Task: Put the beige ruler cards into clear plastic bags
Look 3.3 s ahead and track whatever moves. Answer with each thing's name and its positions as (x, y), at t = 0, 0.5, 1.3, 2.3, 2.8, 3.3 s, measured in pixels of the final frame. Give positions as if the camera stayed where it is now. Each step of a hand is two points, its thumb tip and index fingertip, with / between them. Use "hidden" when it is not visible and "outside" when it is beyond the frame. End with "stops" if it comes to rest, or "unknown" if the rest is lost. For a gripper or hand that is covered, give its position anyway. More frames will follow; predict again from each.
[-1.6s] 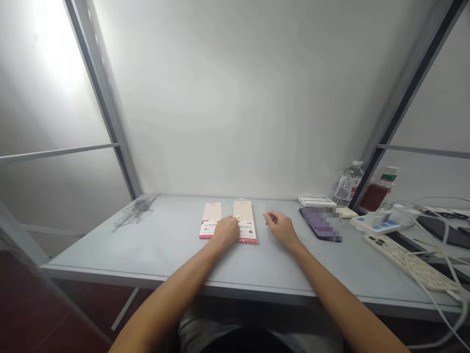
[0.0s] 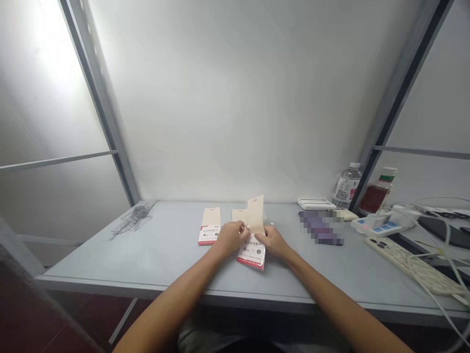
beige ruler card with red and white label: (254, 234) (256, 225) (255, 229) (210, 222) (207, 227) (207, 227)
clear plastic bag: (254, 233) (256, 224) (255, 227) (279, 226) stops
left hand: (245, 228)/(246, 231) (243, 220)/(245, 219) (244, 220)/(245, 225) (209, 214)/(206, 220) (235, 224)/(228, 224) (233, 230)/(235, 236)
right hand: (256, 235)/(256, 240) (258, 221)/(254, 228) unknown

